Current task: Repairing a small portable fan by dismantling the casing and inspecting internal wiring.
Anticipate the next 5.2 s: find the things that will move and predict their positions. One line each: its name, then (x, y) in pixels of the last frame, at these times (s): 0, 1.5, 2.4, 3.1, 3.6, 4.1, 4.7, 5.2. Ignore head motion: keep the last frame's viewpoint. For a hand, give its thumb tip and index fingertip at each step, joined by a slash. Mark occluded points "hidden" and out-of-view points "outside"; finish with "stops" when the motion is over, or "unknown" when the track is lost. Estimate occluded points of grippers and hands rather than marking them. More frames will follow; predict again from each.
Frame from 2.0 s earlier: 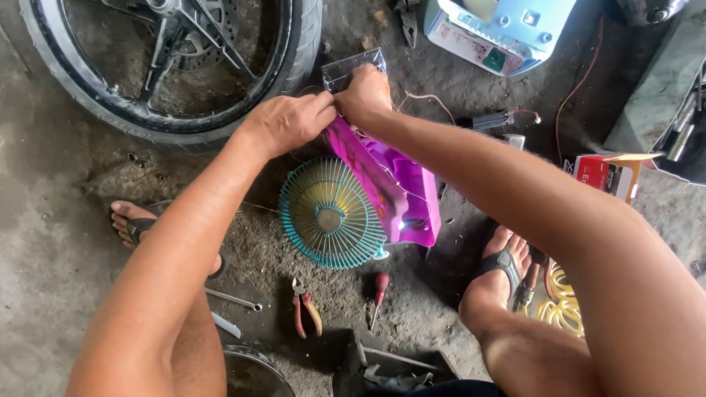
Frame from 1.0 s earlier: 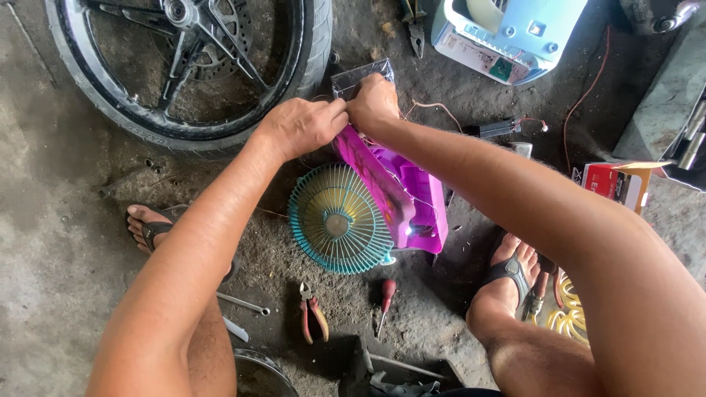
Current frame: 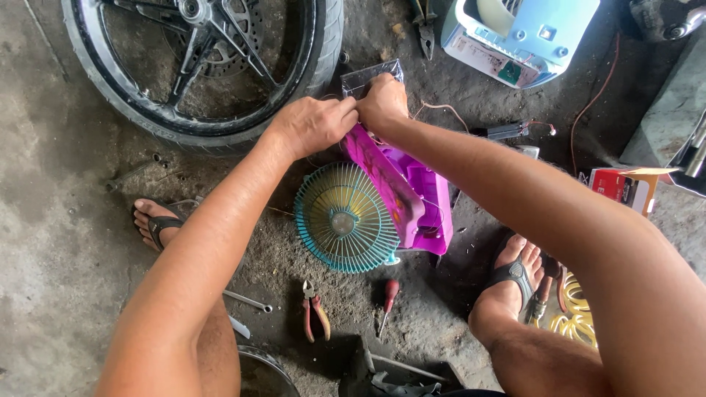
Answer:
thin copper-colored wire: (448, 107) (439, 105) (441, 105) (442, 108) (438, 141) (434, 141) (439, 144) (448, 153)
left hand: (345, 110)/(349, 115) (349, 117)/(349, 121) (351, 117)/(351, 121) (338, 116)/(347, 116) (329, 123)/(340, 118) stops

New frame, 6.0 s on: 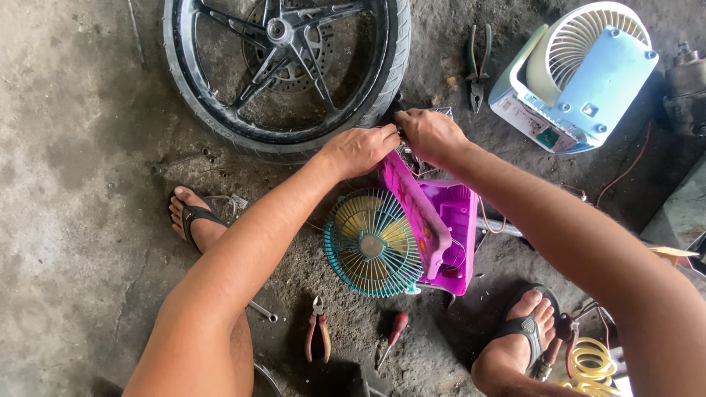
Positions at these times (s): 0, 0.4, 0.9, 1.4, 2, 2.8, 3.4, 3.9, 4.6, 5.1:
pink fan casing cover with handle: (417, 211) (416, 212) (416, 210) (417, 212) (422, 212) (427, 212) (427, 211) (434, 211) (430, 211) (426, 211)
right hand: (405, 131)/(407, 128) (406, 126)/(406, 122) (409, 125)/(406, 121) stops

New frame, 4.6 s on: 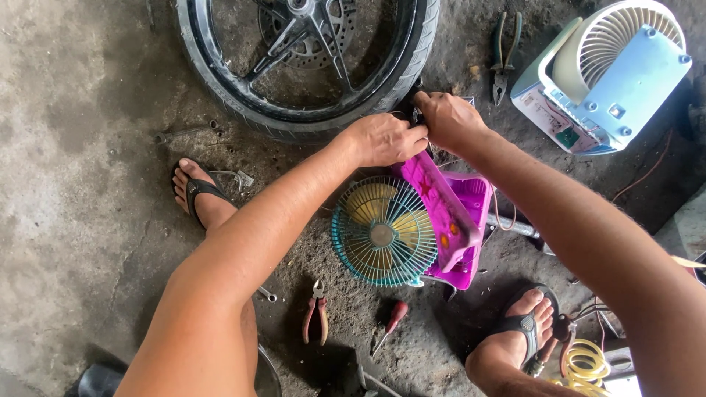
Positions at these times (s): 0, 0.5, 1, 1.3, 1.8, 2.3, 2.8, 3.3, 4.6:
pink fan casing cover with handle: (443, 205) (439, 205) (440, 206) (440, 207) (431, 206) (419, 210) (419, 207) (414, 210) (411, 211)
thin copper-colored wire: (494, 198) (495, 198) (492, 197) (493, 198) (493, 202) (488, 191) (483, 189) (484, 194) (489, 220)
left hand: (408, 138)/(414, 143) (410, 135)/(415, 140) (412, 134)/(414, 140) (413, 134)/(416, 141) (407, 134)/(414, 138) (394, 136)/(399, 141) stops
right hand: (432, 116)/(426, 110) (432, 116)/(427, 112) (433, 119)/(427, 114) (432, 121)/(427, 114) (430, 119)/(428, 112) (468, 118)/(465, 116) (455, 144)/(466, 145) (446, 141)/(459, 144) (419, 145)/(421, 147)

